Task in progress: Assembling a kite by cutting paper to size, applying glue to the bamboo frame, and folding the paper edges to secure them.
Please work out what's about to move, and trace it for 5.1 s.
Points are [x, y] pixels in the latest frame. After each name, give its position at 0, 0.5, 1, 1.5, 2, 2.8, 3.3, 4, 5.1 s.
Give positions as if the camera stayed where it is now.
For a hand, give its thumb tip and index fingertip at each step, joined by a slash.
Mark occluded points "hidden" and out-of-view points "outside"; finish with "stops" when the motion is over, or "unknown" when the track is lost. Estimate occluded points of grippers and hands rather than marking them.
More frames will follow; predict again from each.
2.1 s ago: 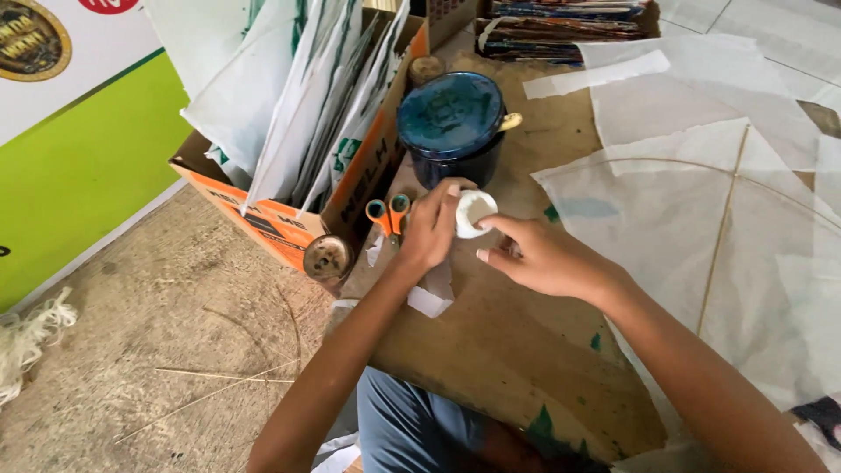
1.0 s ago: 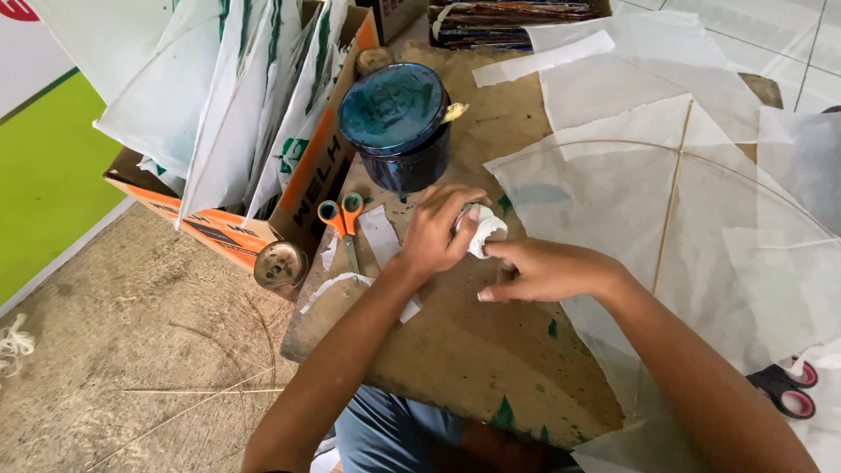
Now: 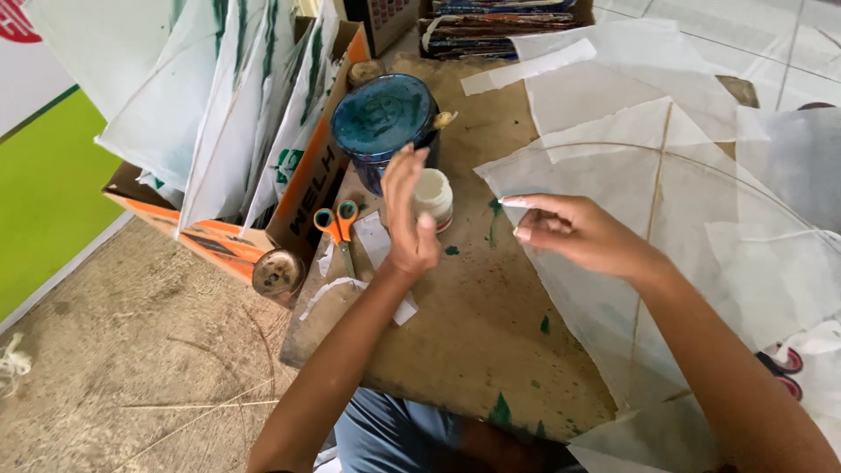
small white glue jar: [432, 200] [432, 200] [432, 200] [432, 200] [432, 200] [432, 200] [432, 200] [432, 200] [461, 232]
left hand: [423, 221]/[424, 162] [482, 218]/[500, 192] [491, 226]/[501, 205] [491, 227]/[500, 205] [496, 210]/[497, 189] [494, 237]/[512, 189] [499, 233]/[513, 188] [449, 201]/[462, 180] [455, 210]/[468, 209]
right hand: [519, 238]/[509, 204] [513, 250]/[514, 215] [503, 254]/[514, 226] [519, 302]/[532, 260] [532, 275]/[530, 235] [518, 313]/[521, 266] [541, 301]/[533, 257] [507, 246]/[499, 211] [473, 282]/[460, 251]

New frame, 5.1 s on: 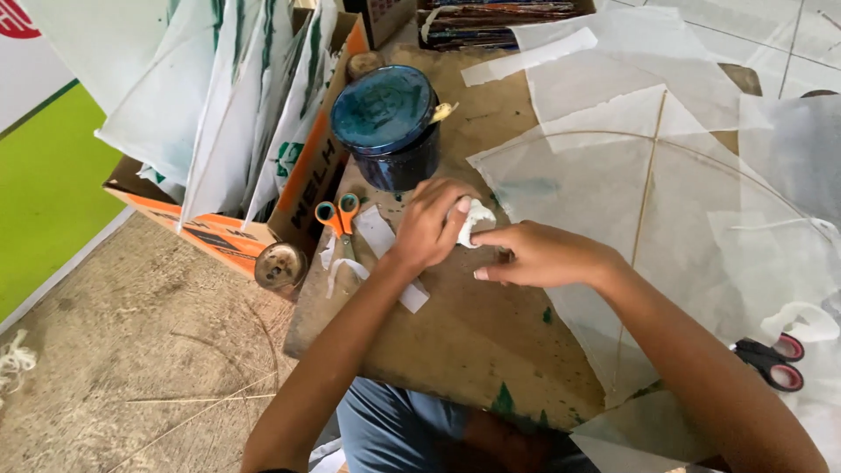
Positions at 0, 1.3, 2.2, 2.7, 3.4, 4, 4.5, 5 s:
small white glue jar: [470, 221] [468, 228] [423, 197] stops
left hand: [465, 198]/[477, 197] [455, 207]/[472, 203] [516, 242]/[533, 214] [513, 262]/[541, 208] [533, 237]/[538, 201] [529, 254]/[547, 212] [538, 260]/[540, 224] [518, 238]/[527, 209]
right hand: [483, 271]/[468, 240] [463, 284]/[458, 252] [563, 288]/[549, 249] [543, 325]/[546, 286] [581, 339]/[568, 303] [551, 353]/[556, 302] [588, 403]/[584, 351] [594, 350]/[573, 304]

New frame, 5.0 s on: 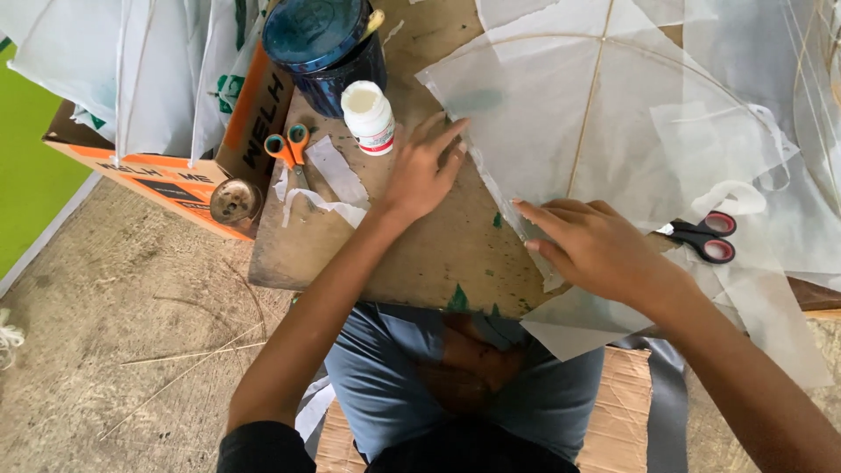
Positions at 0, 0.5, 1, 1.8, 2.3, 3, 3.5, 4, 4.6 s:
small white glue jar: [368, 118] [368, 118] [369, 127] [442, 141] [433, 144] [437, 136] [427, 140] stops
left hand: [460, 146]/[467, 117] [362, 120]/[372, 108] [328, 110]/[346, 111] [415, 103]/[436, 110] [414, 109]/[428, 110] [409, 108]/[438, 107] [402, 113]/[432, 115] [397, 110]/[428, 110] [403, 119]/[432, 114]
right hand: [534, 242]/[513, 201] [445, 155]/[422, 123] [391, 152]/[367, 109] [457, 188]/[441, 158] [440, 179]/[434, 153] [449, 173]/[444, 138] [446, 187]/[428, 133] [469, 190]/[443, 136] [452, 189]/[435, 147]

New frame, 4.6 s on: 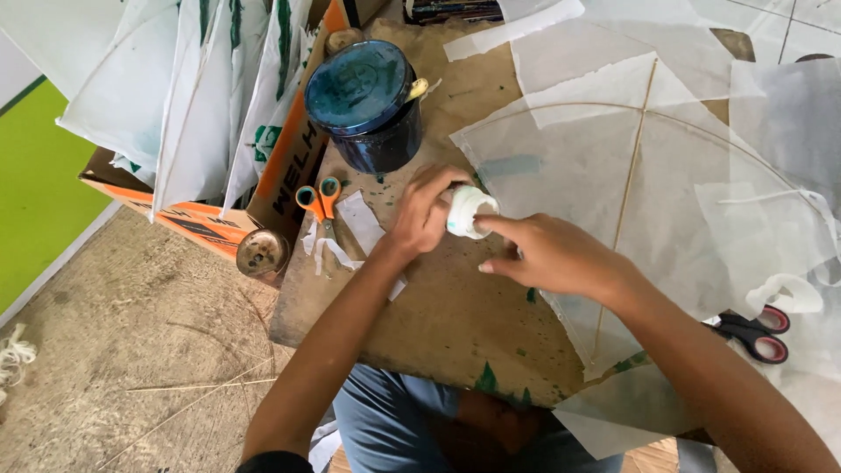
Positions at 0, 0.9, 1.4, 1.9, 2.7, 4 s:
small white glue jar: [468, 212] [472, 218] [472, 217] [471, 218] [431, 187] [431, 187]
left hand: [443, 189]/[472, 185] [449, 197]/[474, 191] [447, 196]/[475, 192] [449, 197]/[475, 191] [417, 182]/[379, 131] [559, 255]/[552, 207]
right hand: [489, 263]/[472, 216] [478, 273]/[478, 245] [479, 271]/[480, 246] [480, 266]/[480, 237] [551, 283]/[542, 228] [577, 432]/[586, 368]

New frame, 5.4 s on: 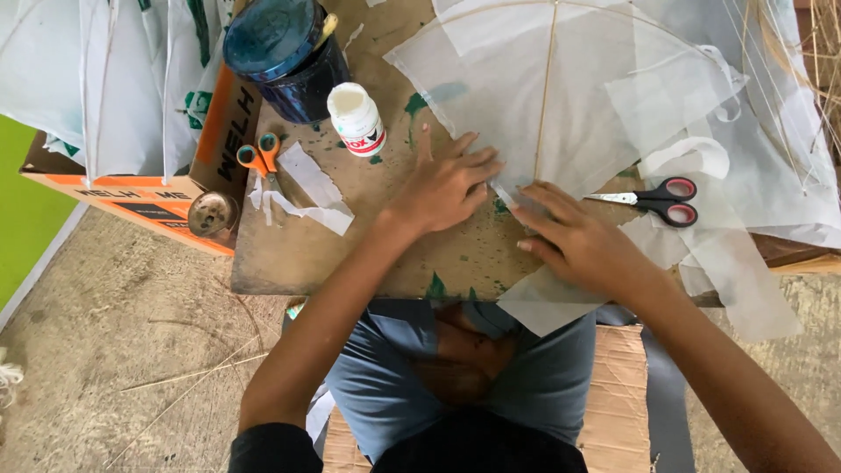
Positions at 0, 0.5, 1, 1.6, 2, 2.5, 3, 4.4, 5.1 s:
white paper kite with bamboo frame: [547, 72] [544, 80] [544, 71] [544, 67] [543, 59] [537, 58] stops
left hand: [484, 185]/[504, 170] [492, 189]/[506, 155] [479, 181]/[509, 150] [504, 179]/[537, 154] [531, 171]/[547, 162] [539, 158]/[546, 159] [548, 147]/[555, 151] [580, 183]/[578, 179] [584, 163]/[597, 149]
right hand: [522, 239]/[506, 209] [531, 274]/[536, 235] [527, 245]/[515, 198] [583, 209]/[576, 173] [610, 198]/[601, 166] [604, 197]/[603, 163] [608, 189]/[611, 158] [611, 183]/[613, 161] [612, 182]/[619, 152]

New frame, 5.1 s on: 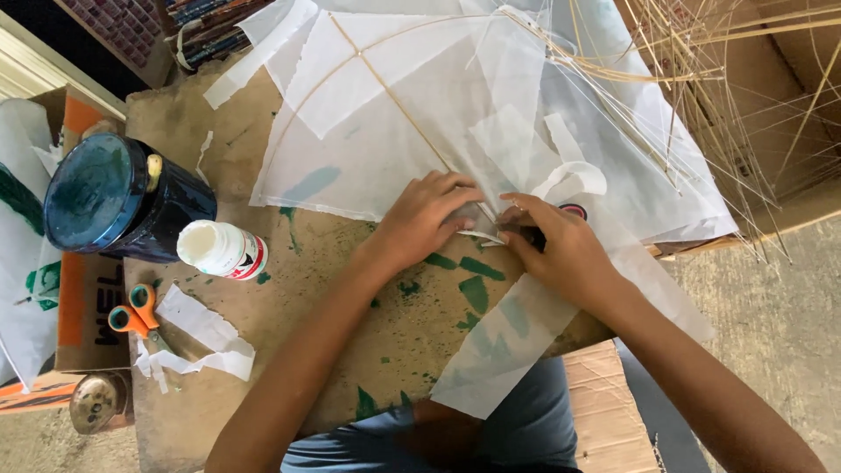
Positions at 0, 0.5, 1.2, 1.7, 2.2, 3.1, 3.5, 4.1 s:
white paper kite with bamboo frame: [401, 109] [401, 109] [398, 109] [395, 111] [392, 115] [390, 110] [391, 128] [391, 129]
left hand: [476, 217]/[483, 200] [463, 231]/[469, 205] [460, 221]/[469, 199] [441, 210]/[449, 195] [417, 229]/[424, 207] [381, 221]/[398, 207] [399, 234]/[422, 205] [376, 229]/[387, 204]
right hand: [506, 234]/[502, 203] [502, 232]/[494, 197] [499, 227]/[492, 191] [495, 227]/[490, 183] [483, 218]/[466, 185] [441, 222]/[431, 195] stops

